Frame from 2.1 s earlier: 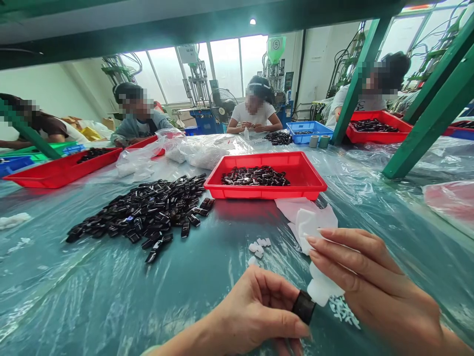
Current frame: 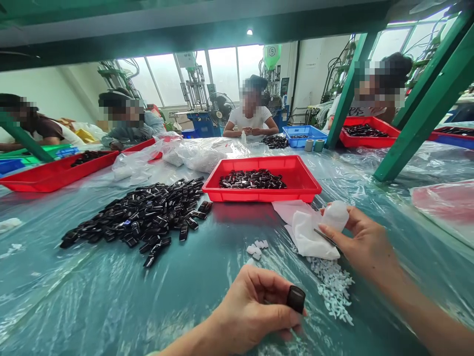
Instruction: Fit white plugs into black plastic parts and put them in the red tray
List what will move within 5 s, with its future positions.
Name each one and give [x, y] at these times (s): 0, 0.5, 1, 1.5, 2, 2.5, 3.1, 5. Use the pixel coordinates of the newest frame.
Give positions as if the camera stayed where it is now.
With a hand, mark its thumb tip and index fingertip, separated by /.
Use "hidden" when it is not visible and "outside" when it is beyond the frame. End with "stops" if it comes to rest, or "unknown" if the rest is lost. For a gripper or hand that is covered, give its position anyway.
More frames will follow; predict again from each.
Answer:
translucent white squeeze bottle: [335, 218] [346, 216] stops
black plastic part: [295, 300] [294, 298] [263, 254] [261, 253] [270, 267] [281, 280] stops
small white plug: hidden hidden hidden hidden hidden [287, 255] [284, 269] hidden
left hand: [311, 322]/[304, 310] [304, 312]/[307, 304] [279, 262]/[275, 260] [262, 243]/[273, 255] [267, 249]/[280, 269] [290, 277]/[291, 287] [297, 291]/[298, 294] [298, 290]/[294, 291]
right hand: [322, 225]/[325, 210] [329, 215]/[337, 212] [315, 234]/[312, 238] [272, 268]/[256, 253] [282, 258]/[279, 271] [291, 255]/[288, 257] [288, 268]/[283, 277] [328, 279]/[335, 298]

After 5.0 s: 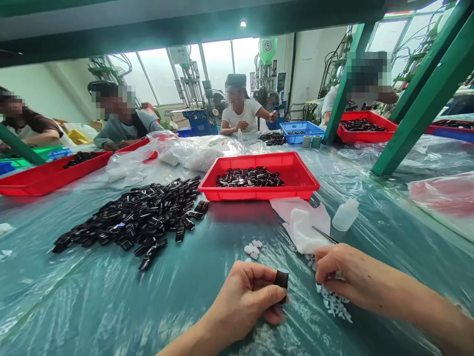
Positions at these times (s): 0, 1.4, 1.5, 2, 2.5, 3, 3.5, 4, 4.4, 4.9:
black plastic part: [281, 283] [289, 291] [289, 290] [285, 285] [285, 287] [282, 285] [265, 268] [251, 187] hidden hidden
tiny white plug: [318, 287] [291, 275] [289, 277] hidden hidden hidden hidden hidden hidden hidden
left hand: [296, 290]/[293, 291] [303, 303]/[300, 304] [302, 302]/[301, 302] [297, 295]/[297, 299] [295, 299]/[294, 306] [281, 270]/[292, 295] [274, 262]/[272, 259] [255, 180]/[254, 179] [249, 169]/[248, 170] [200, 217]/[197, 218]
right hand: [327, 277]/[335, 296] [294, 281]/[291, 285] [293, 279]/[287, 284] [291, 280]/[279, 281] [291, 282]/[279, 287] [295, 279]/[278, 269] [290, 267]/[276, 247] [290, 266]/[276, 254] [287, 265]/[275, 255] [285, 269]/[275, 260]

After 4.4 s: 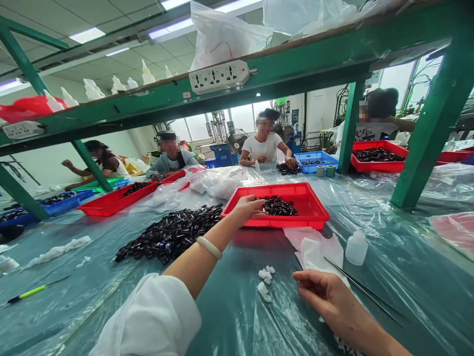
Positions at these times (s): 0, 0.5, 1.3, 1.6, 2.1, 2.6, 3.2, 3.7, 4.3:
black plastic part: hidden hidden [284, 296] [285, 301] [285, 300] [285, 299] [286, 301] [286, 299] [291, 285]
left hand: [265, 199]/[264, 199] [224, 239]/[222, 239] [284, 305]/[293, 309] [286, 290]/[280, 284] [289, 279]/[282, 288] [289, 278]/[281, 296] [292, 277]/[278, 303] [292, 277]/[281, 305] [283, 270]/[284, 297]
right hand: [297, 287]/[287, 279] [296, 292]/[288, 284] [296, 300]/[279, 291] [290, 315]/[284, 307] [289, 320]/[283, 296] [288, 317]/[281, 286] [289, 323]/[277, 284] [289, 318]/[280, 278] [291, 301]/[285, 267]

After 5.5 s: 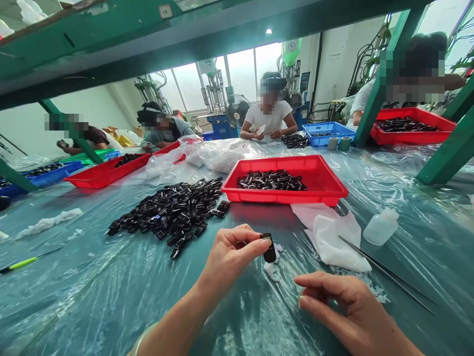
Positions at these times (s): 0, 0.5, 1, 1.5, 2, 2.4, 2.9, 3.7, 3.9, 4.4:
translucent white squeeze bottle: [381, 228] [381, 228] [381, 228] [384, 219] [343, 247] [348, 258] [344, 268] [349, 276] stops
black plastic part: [268, 248] [270, 254] [274, 260] [276, 260] [305, 288] [317, 300] [319, 305] [323, 311] [324, 313] [325, 316]
left hand: [271, 239]/[274, 253] [273, 246]/[272, 261] [277, 250]/[267, 266] [281, 248]/[271, 265] [319, 294]/[308, 290] [331, 313]/[317, 308] [330, 317]/[318, 308] [337, 328]/[325, 318] [338, 331]/[325, 321] [336, 331]/[326, 324]
right hand: [300, 298]/[290, 286] [302, 300]/[293, 290] [377, 212]/[435, 184] [365, 223]/[367, 222] [345, 250]/[327, 229] [358, 254]/[325, 241] [352, 265]/[323, 252] [352, 277]/[328, 262] [357, 279]/[328, 264] [358, 274]/[328, 268]

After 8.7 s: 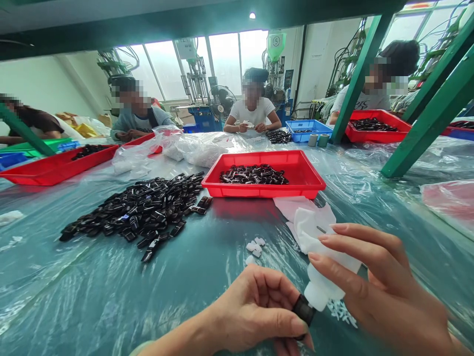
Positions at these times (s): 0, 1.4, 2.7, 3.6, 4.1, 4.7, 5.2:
translucent white squeeze bottle: [330, 276] [334, 280] [334, 279] [311, 236] [320, 223] [329, 235] [341, 247]
black plastic part: [304, 311] [306, 314] [306, 316] [299, 309] [299, 309] [296, 299] [299, 296]
left hand: [310, 326]/[309, 316] [315, 332]/[310, 322] [313, 333]/[310, 319] [307, 327]/[301, 315] [308, 327]/[299, 315] [310, 316]/[300, 302] [316, 313]/[301, 299]
right hand: [331, 258]/[312, 258] [340, 262]/[314, 265] [337, 263]/[315, 265] [312, 248]/[297, 225] [331, 217]/[309, 220] [352, 222]/[327, 216] [352, 227]/[334, 217]

